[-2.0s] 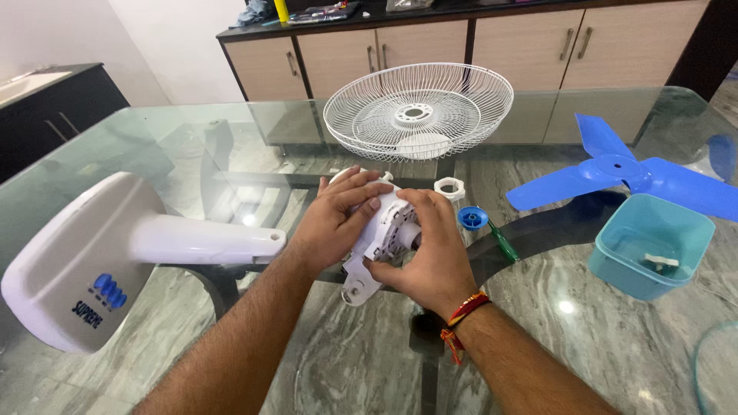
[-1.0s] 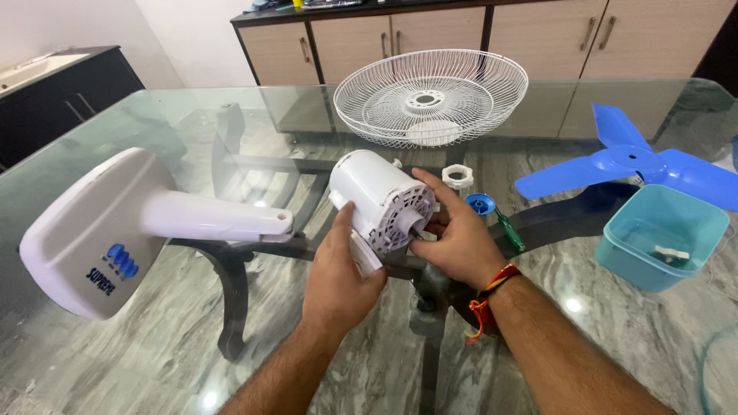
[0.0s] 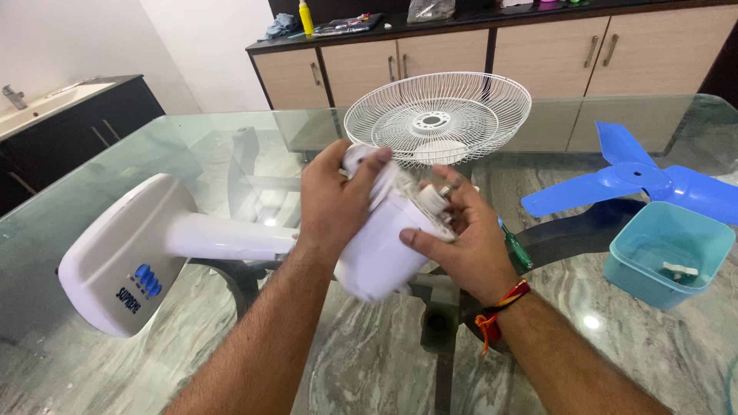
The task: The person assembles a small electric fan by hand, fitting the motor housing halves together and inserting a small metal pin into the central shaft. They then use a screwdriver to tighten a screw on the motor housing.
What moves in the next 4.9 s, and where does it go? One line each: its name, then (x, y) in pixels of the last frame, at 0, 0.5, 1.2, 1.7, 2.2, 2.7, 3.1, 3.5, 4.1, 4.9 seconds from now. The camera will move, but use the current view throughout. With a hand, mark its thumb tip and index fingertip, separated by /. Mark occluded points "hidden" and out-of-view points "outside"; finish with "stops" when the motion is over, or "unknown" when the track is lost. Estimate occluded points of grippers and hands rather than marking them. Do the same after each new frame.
white fan motor housing: (390, 236) (406, 240) (398, 246) (395, 243) (405, 241) (401, 237) (400, 238) (399, 236) stops
left hand: (383, 153)/(373, 169) (411, 233)/(387, 201) (396, 233)/(388, 210) (385, 231)/(382, 209) (391, 234)/(387, 201) (384, 224)/(384, 201) (382, 225)/(381, 206) (378, 224)/(378, 205) (376, 217)/(384, 201) (377, 215)/(378, 189)
right hand: (409, 237)/(432, 175) (422, 216)/(430, 185) (378, 215)/(383, 179) (366, 212)/(384, 187) (391, 245)/(382, 180) (386, 232)/(379, 175) (378, 226)/(375, 173) (383, 220)/(379, 175) (388, 222)/(379, 163) (388, 219)/(384, 165)

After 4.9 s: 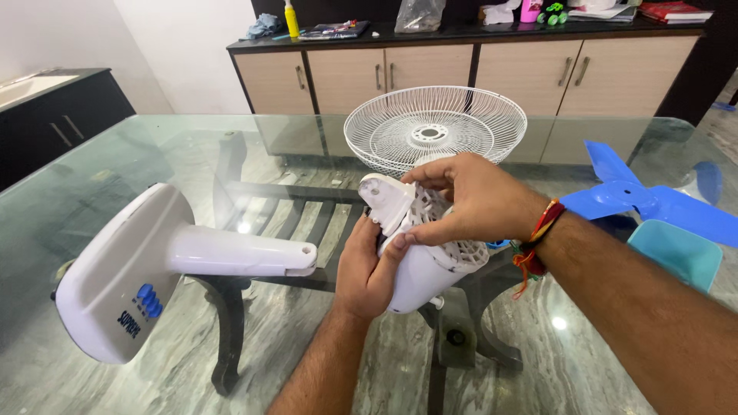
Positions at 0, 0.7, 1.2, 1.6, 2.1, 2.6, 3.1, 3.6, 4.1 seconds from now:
white fan motor housing: (426, 250) (426, 254) (425, 250) (423, 251) (425, 248) (426, 246) (426, 245) (424, 247) (411, 243)
left hand: (402, 234)/(399, 206) (398, 241)/(402, 219) (393, 235)/(399, 216) (391, 232)/(399, 213) (398, 226)/(403, 214) (401, 224)/(400, 221) (400, 222)/(401, 214) (398, 226)/(399, 209) (368, 231)/(379, 217)
right hand: (414, 239)/(403, 182) (414, 229)/(416, 194) (421, 225)/(420, 186) (407, 219)/(414, 188) (403, 220)/(420, 188) (403, 226)/(424, 192) (406, 217)/(418, 185) (396, 219)/(406, 175) (412, 237)/(414, 184)

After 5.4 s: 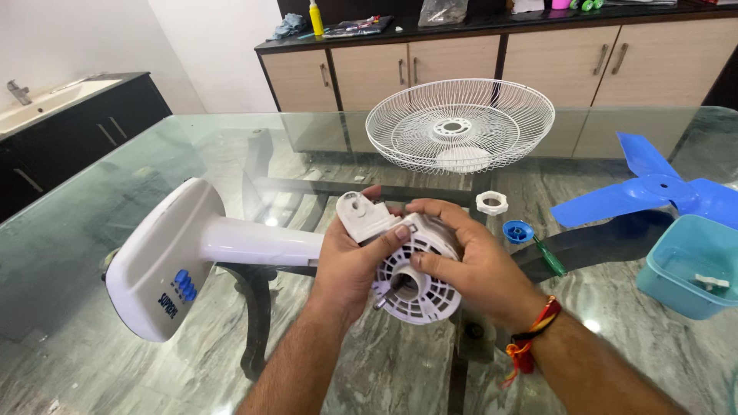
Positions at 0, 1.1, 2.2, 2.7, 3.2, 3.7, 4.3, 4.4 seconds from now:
white fan motor housing: (415, 265) (429, 269) (442, 262) (432, 262) (426, 261) (434, 260) (437, 255) (440, 255)
left hand: (400, 230)/(379, 190) (391, 286)/(394, 250) (406, 286)/(408, 258) (441, 326)/(439, 229) (437, 291)/(429, 230) (399, 297)/(436, 257) (402, 290)/(443, 241) (405, 283)/(443, 239)
right hand: (410, 258)/(402, 209) (412, 293)/(406, 227) (436, 302)/(445, 268) (450, 295)/(443, 259) (454, 275)/(441, 256) (471, 281)/(451, 254) (464, 279)/(448, 246) (471, 275)/(453, 242)

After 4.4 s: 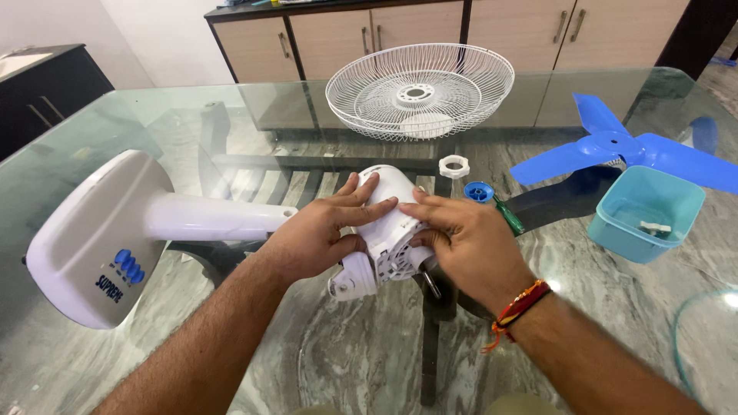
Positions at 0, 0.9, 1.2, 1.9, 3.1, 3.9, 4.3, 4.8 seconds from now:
left hand: (360, 251)/(395, 203) (379, 252)/(400, 213) (378, 254)/(386, 233) (380, 256)/(386, 233) (363, 265)/(357, 203) (364, 254)/(354, 201) stops
right hand: (424, 237)/(403, 204) (403, 261)/(400, 226) (400, 264)/(396, 240) (397, 259)/(389, 240) (391, 257)/(370, 220) (377, 257)/(363, 216) (399, 238)/(370, 210) (402, 239)/(375, 214)

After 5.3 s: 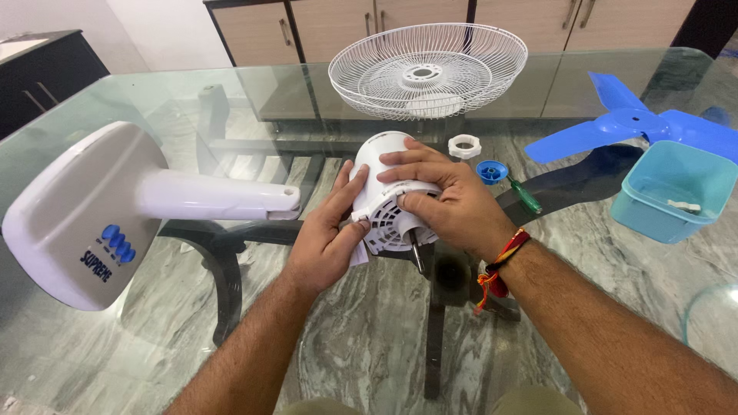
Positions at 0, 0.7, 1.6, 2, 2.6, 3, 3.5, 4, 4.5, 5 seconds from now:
white fan motor housing: (393, 189) (392, 188) (394, 188) (397, 189) (398, 190) (392, 185) (379, 188) (368, 188) (372, 183) (373, 182)
left hand: (362, 224)/(364, 170) (362, 216)/(365, 172) (362, 216)/(360, 175) (414, 188)/(412, 162) (424, 210)/(411, 168) (424, 209)/(423, 168) (411, 205)/(411, 173) (317, 238)/(317, 203) (344, 210)/(340, 182) (348, 211)/(343, 192)
right hand: (406, 206)/(382, 184) (405, 203)/(384, 180) (436, 216)/(427, 182) (435, 218)/(426, 177) (431, 215)/(423, 180) (431, 229)/(418, 183) (421, 229)/(407, 187) (392, 226)/(391, 177) (390, 193)/(368, 166) (392, 195)/(369, 176)

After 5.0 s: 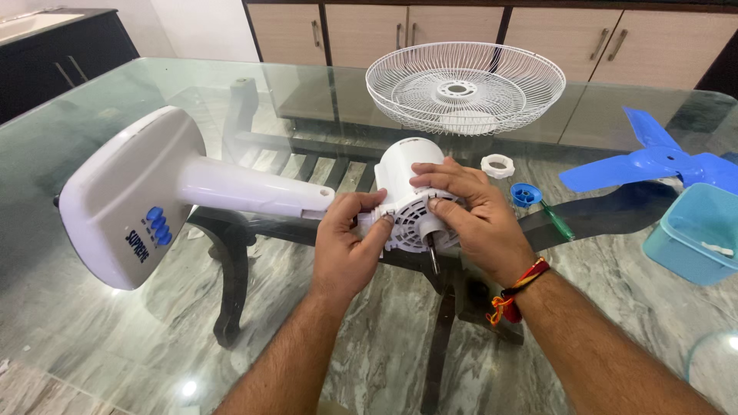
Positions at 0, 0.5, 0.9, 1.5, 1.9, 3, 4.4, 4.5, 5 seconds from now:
white fan motor housing: (415, 194) (416, 193) (416, 193) (416, 192) (424, 192) (434, 180) (406, 173) (408, 184) (426, 186)
left hand: (386, 219)/(382, 200) (388, 221)/(388, 203) (387, 219)/(385, 200) (384, 217)/(389, 203) (417, 260)/(401, 173) (411, 219)/(426, 219) (425, 235)/(361, 140) (431, 239)/(363, 140) (452, 239)/(389, 146)
right hand: (433, 208)/(413, 188) (437, 205)/(414, 188) (432, 214)/(413, 184) (420, 213)/(416, 189) (466, 229)/(457, 206) (475, 209)/(475, 168) (463, 211)/(460, 199) (466, 216)/(463, 201) (480, 225)/(482, 216)

